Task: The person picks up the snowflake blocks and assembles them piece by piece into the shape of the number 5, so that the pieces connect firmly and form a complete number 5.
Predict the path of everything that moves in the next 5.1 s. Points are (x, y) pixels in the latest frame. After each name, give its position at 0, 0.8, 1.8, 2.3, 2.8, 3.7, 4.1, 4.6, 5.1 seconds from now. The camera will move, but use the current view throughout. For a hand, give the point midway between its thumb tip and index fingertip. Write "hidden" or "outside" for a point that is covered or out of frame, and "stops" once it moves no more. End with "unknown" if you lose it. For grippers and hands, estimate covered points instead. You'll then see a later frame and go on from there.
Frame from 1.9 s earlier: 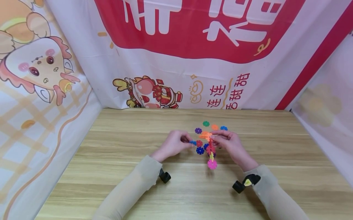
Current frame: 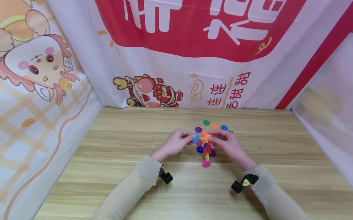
multicolored snowflake block assembly: (207, 149) (208, 152) (209, 154) (211, 153) (212, 150) (218, 148) stops
light blue snowflake block: (196, 138) (196, 139) (197, 142) (198, 142) (199, 140) (204, 137) stops
left hand: (192, 138) (193, 139) (194, 141) (196, 141) (196, 139) (196, 134) (196, 141) stops

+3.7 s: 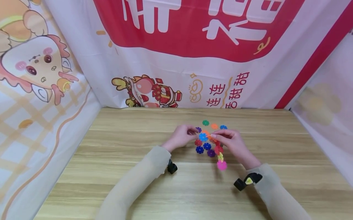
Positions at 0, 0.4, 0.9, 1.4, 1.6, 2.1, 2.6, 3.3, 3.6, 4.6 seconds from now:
left hand: (196, 134) (196, 142) (195, 143) (196, 144) (198, 143) (195, 138) (193, 138) (195, 141) stops
right hand: (209, 134) (209, 134) (209, 134) (210, 134) (210, 134) (210, 134) (210, 135) (206, 136) (203, 139) (201, 141)

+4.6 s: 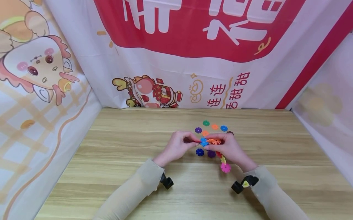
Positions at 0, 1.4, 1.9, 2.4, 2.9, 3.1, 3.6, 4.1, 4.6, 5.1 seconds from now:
light blue snowflake block: (204, 142) (211, 138) (211, 138) (211, 139) (211, 139) (211, 139) (211, 138) (211, 139) (209, 139) (208, 140)
dark blue snowflake block: (200, 152) (200, 152) (200, 152) (199, 152) (197, 148) (195, 146) (193, 140) (193, 139) stops
left hand: (197, 143) (196, 147) (197, 151) (196, 152) (194, 150) (193, 148) (191, 141) (192, 136) stops
right hand: (202, 141) (209, 137) (209, 137) (209, 137) (209, 138) (209, 138) (209, 138) (209, 139) (207, 138) (205, 138)

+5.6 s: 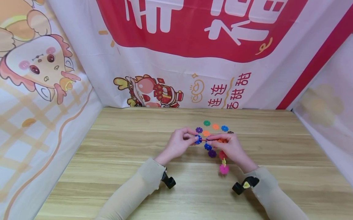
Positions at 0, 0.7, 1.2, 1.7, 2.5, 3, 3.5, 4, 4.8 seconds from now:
multicolored snowflake block assembly: (222, 153) (223, 152) (223, 153) (223, 153) (221, 151) (221, 150) (219, 150) (215, 143) (203, 129)
light blue snowflake block: hidden hidden hidden hidden hidden (210, 138) (208, 138) (204, 135) (190, 135)
red snowflake block: (204, 140) (206, 139) (206, 140) (206, 141) (205, 139) (204, 138) (202, 138) (197, 137) (187, 141)
dark blue snowflake block: (198, 140) (200, 139) (199, 141) (199, 141) (198, 140) (197, 139) (195, 139) (191, 137) (185, 146)
left hand: (195, 137) (197, 135) (196, 137) (197, 138) (196, 140) (194, 140) (193, 139) (188, 138) (183, 148)
right hand: (206, 140) (206, 138) (207, 139) (207, 139) (207, 138) (206, 136) (207, 134) (210, 144) (200, 128)

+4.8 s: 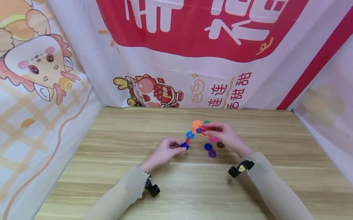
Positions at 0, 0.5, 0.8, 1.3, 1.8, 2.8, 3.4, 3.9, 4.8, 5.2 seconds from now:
multicolored snowflake block assembly: (203, 129) (186, 125) (179, 127) (177, 130) stops
light blue snowflake block: (190, 135) (176, 133) (173, 136) (171, 138) stops
red snowflake block: (188, 141) (176, 140) (173, 141) (172, 143) stops
dark blue snowflake block: (185, 146) (175, 145) (174, 147) stops
dark blue snowflake block: (208, 147) (208, 147) (208, 147) (208, 147) (208, 147) (208, 146) (203, 145) (187, 146) (181, 148) (179, 149)
left hand: (183, 148) (173, 146) (171, 147) (170, 146) (170, 148) stops
right hand: (200, 128) (183, 125) (178, 126) (179, 126) (197, 130) (205, 146) (199, 145) (185, 146) (179, 148) (178, 148)

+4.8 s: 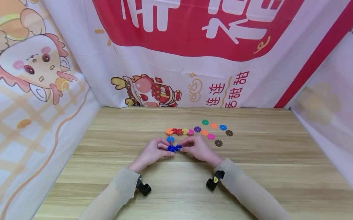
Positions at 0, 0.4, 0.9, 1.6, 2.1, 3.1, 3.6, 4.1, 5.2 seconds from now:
purple snowflake block: (210, 154) (210, 154) (210, 154) (210, 154) (210, 154) (209, 155) (210, 150) (206, 144) (186, 146)
right hand: (177, 147) (176, 147) (176, 146) (202, 138) (208, 147) (206, 155) (206, 151) (203, 144) (186, 146)

